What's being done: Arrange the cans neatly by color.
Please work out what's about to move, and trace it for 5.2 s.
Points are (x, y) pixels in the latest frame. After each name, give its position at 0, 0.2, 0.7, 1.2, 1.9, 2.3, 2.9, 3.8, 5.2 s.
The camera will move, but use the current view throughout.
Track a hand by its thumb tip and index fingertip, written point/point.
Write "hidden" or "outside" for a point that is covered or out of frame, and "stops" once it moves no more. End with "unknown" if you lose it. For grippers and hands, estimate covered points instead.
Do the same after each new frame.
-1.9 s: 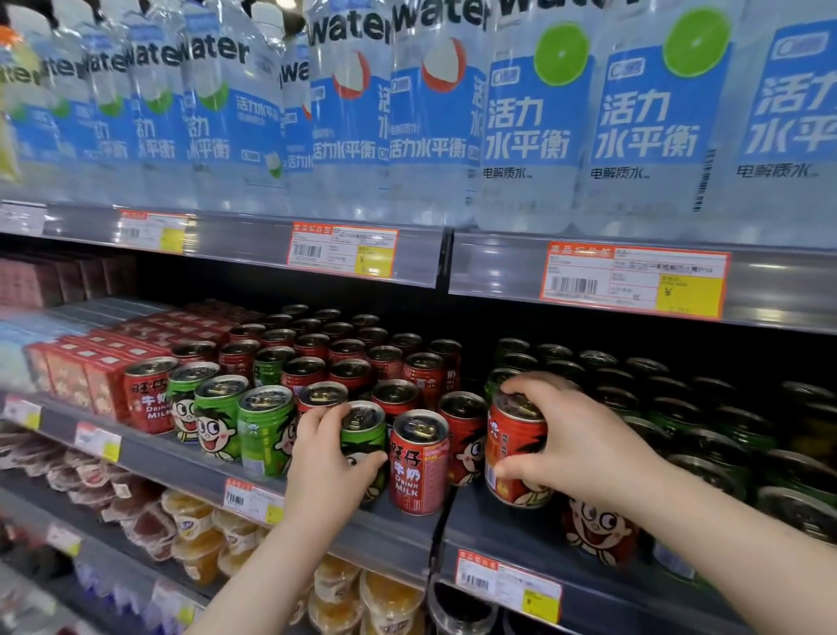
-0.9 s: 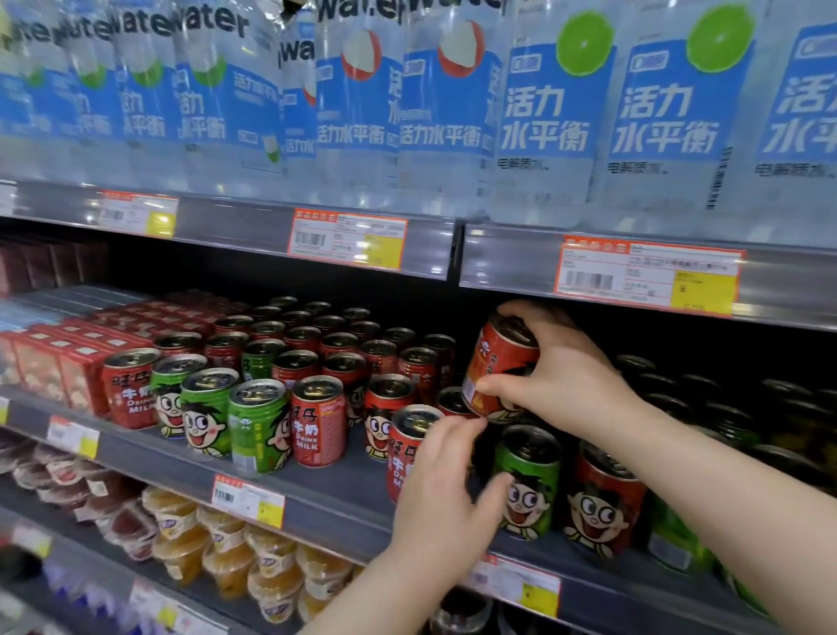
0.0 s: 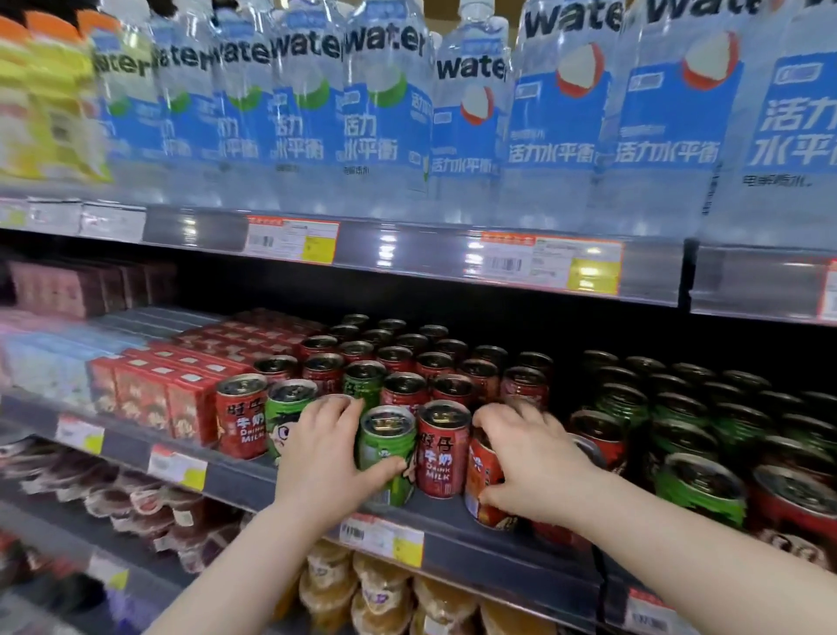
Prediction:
green milk can: (700, 498) (700, 498) (700, 498) (700, 498) (700, 498) (722, 516) (703, 526) stops
green milk can: (333, 432) (335, 437) (333, 436) (539, 426) (658, 506) (644, 500) (624, 492) stops
green milk can: (387, 454) (386, 455) (415, 422) outside outside outside outside (792, 543) (792, 543)
red milk can: (791, 520) (791, 520) (791, 520) (791, 520) (791, 520) (791, 520) (819, 437) (741, 445) (333, 428)
red milk can: hidden hidden (788, 461) (788, 461) (788, 461) (788, 461) (788, 461) (787, 437) (381, 438)
left hand: (405, 454)/(362, 388) (379, 467)/(346, 389) (351, 457)/(322, 409) (545, 438)/(503, 382) (684, 525)/(622, 466) (799, 515)/(739, 443) (830, 461)/(765, 358) (772, 470)/(683, 368) (344, 450)/(329, 381)
right hand: (469, 487)/(463, 409) (387, 469)/(390, 390) (394, 443)/(419, 345) (835, 554)/outside outside outside outside (766, 445)/(768, 395) (365, 428)/(367, 393)

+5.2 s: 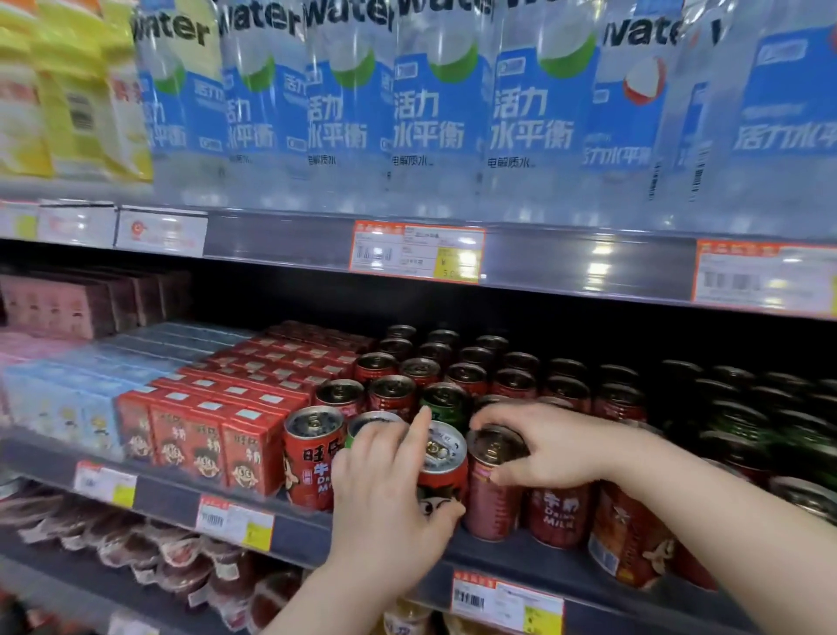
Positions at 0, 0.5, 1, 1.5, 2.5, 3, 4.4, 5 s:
green milk can: (445, 406) (438, 404) (495, 378) (493, 397) (815, 412) outside hidden hidden
green milk can: (374, 435) (374, 435) (374, 435) (372, 457) (653, 433) outside outside hidden
left hand: (464, 503)/(424, 414) (461, 498)/(432, 424) (457, 502)/(428, 442) (398, 462)/(384, 382) (727, 466)/(645, 338) outside outside outside
right hand: (479, 472)/(463, 425) (425, 422)/(425, 373) (473, 364)/(474, 302) (468, 396)/(494, 333) (779, 413)/(833, 336) outside outside outside

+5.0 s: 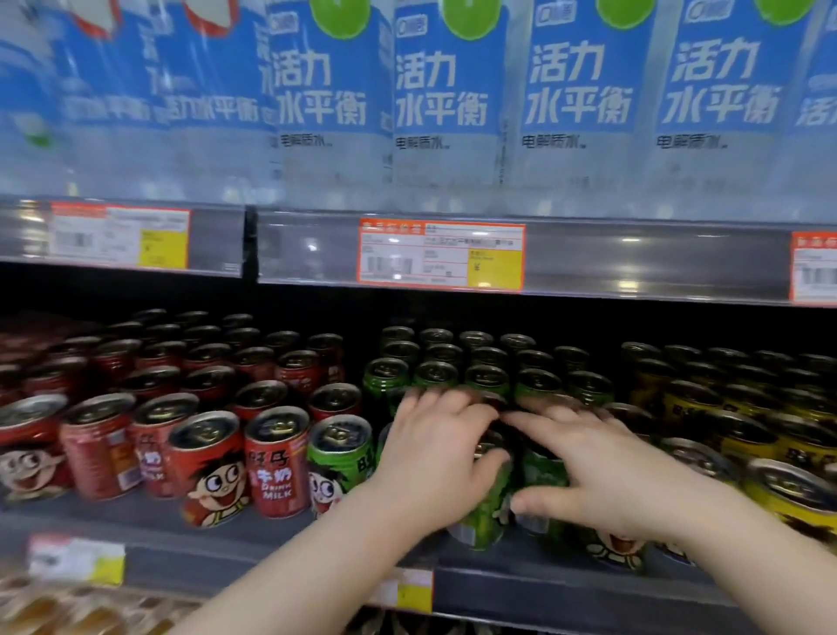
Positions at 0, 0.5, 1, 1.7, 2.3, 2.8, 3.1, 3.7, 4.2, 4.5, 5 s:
green milk can: (481, 498) (469, 458) hidden hidden hidden hidden hidden hidden hidden hidden hidden
red milk can: (30, 448) (30, 448) (31, 450) outside outside outside outside outside outside outside outside
red milk can: (102, 445) (102, 445) (101, 454) (36, 463) (45, 460) (35, 457) (17, 455) (32, 459) stops
left hand: (508, 456)/(494, 430) (214, 431)/(202, 417) (24, 457)/(50, 386) outside outside outside outside outside outside outside outside
right hand: (498, 497)/(485, 397) (252, 478)/(249, 411) (48, 457)/(78, 387) outside outside outside/(9, 401) outside/(4, 393) outside/(6, 400) outside/(4, 397) outside/(5, 399) outside

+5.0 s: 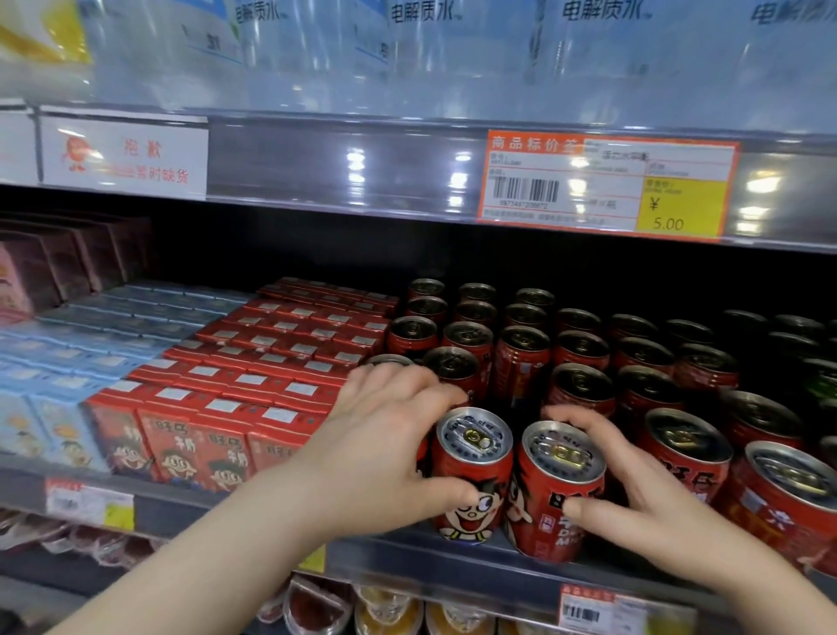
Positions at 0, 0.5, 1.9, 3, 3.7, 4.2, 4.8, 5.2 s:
red milk can: (555, 490) (553, 495) (549, 495) (549, 495) (547, 497) (549, 498) (553, 507) (553, 507)
red milk can: (681, 462) (681, 462) (681, 462) (681, 462) (645, 494) (641, 512) (633, 510) (633, 510)
red milk can: hidden (582, 388) (574, 399) (536, 398) (537, 382) stops
red milk can: hidden (648, 390) hidden (630, 394) (608, 400) stops
red milk can: hidden hidden hidden hidden hidden (772, 412) (740, 422) (681, 414)
left hand: (488, 485)/(482, 373) (499, 496)/(495, 385) (456, 399)/(473, 348) (528, 387)/(552, 351) (584, 463)/(592, 412) (581, 460)/(588, 424) (604, 408)/(612, 378) (607, 405)/(612, 377)
right hand: (560, 531)/(539, 413) (540, 514)/(501, 409) (549, 401)/(539, 357) (611, 401)/(604, 373) (679, 516)/(611, 411) (665, 535)/(598, 429) (717, 433)/(712, 392) (685, 405)/(671, 358)

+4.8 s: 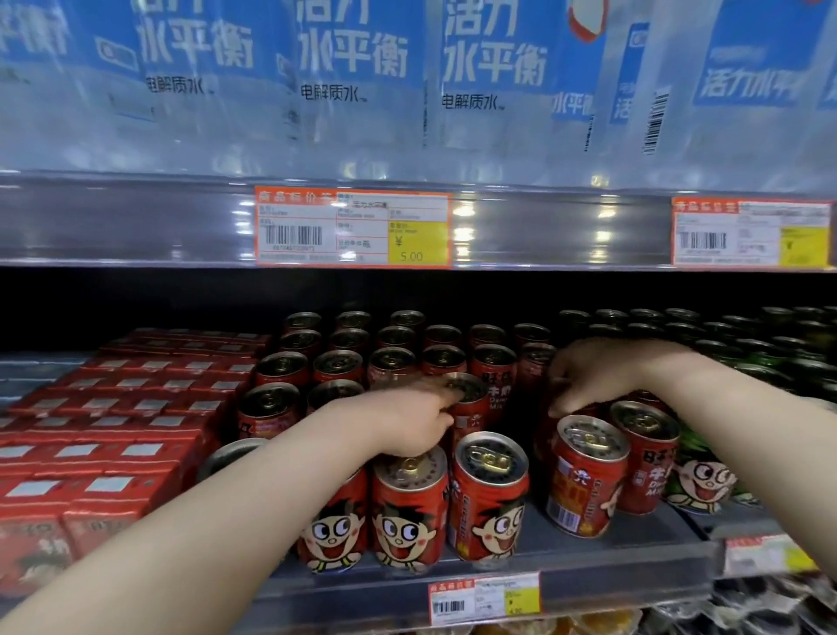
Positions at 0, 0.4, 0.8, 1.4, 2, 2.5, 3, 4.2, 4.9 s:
red milk can: (585, 475) (585, 475) (561, 479) (562, 490) stops
red milk can: (643, 456) (643, 456) (643, 456) (643, 456) (641, 481) (638, 487) stops
red milk can: (560, 403) (515, 405) stops
left hand: (455, 412)/(464, 383) (456, 408)/(463, 382) (513, 508)/(515, 422) (509, 515)/(512, 422) (506, 519)/(507, 410) (507, 522)/(505, 412) (448, 456)/(444, 418) (421, 519)/(443, 411) (408, 399)/(421, 383)
right hand: (544, 415)/(545, 381) (517, 397)/(507, 359) (582, 487)/(516, 423) (544, 496)/(521, 428) (627, 476)/(619, 426) (637, 494)/(592, 425) (619, 495)/(585, 422) (667, 511)/(577, 438) (560, 500)/(512, 404)

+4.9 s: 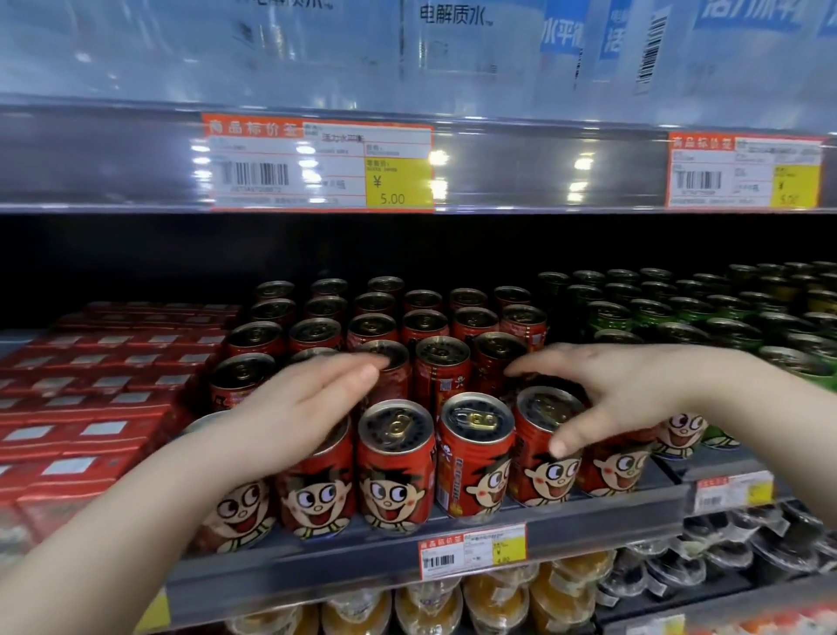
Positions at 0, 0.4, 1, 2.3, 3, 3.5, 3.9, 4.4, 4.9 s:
red milk can: (230, 491) (230, 491) (210, 494) (269, 467) stops
red milk can: (523, 330) (523, 330) (523, 330) (523, 325) (541, 356) (543, 362) (543, 362) (547, 363) (555, 362)
red milk can: (511, 297) (511, 297) (511, 297) (511, 297) (511, 297) (515, 306) (517, 319) (525, 318) (525, 318)
left hand: (391, 360)/(404, 346) (320, 485)/(326, 379) (240, 488)/(284, 388) (401, 384)/(392, 329) (448, 373)/(447, 331) (446, 377)/(442, 333) (444, 375)/(442, 331) (432, 379)/(444, 332) (410, 361)/(414, 326)
right hand: (546, 454)/(496, 364) (462, 474)/(413, 389) (279, 475)/(266, 391) (524, 347)/(503, 316) (559, 367)/(513, 323) (505, 315)/(503, 278) (523, 324)/(499, 301) (543, 352)/(527, 326) (550, 300)/(541, 296)

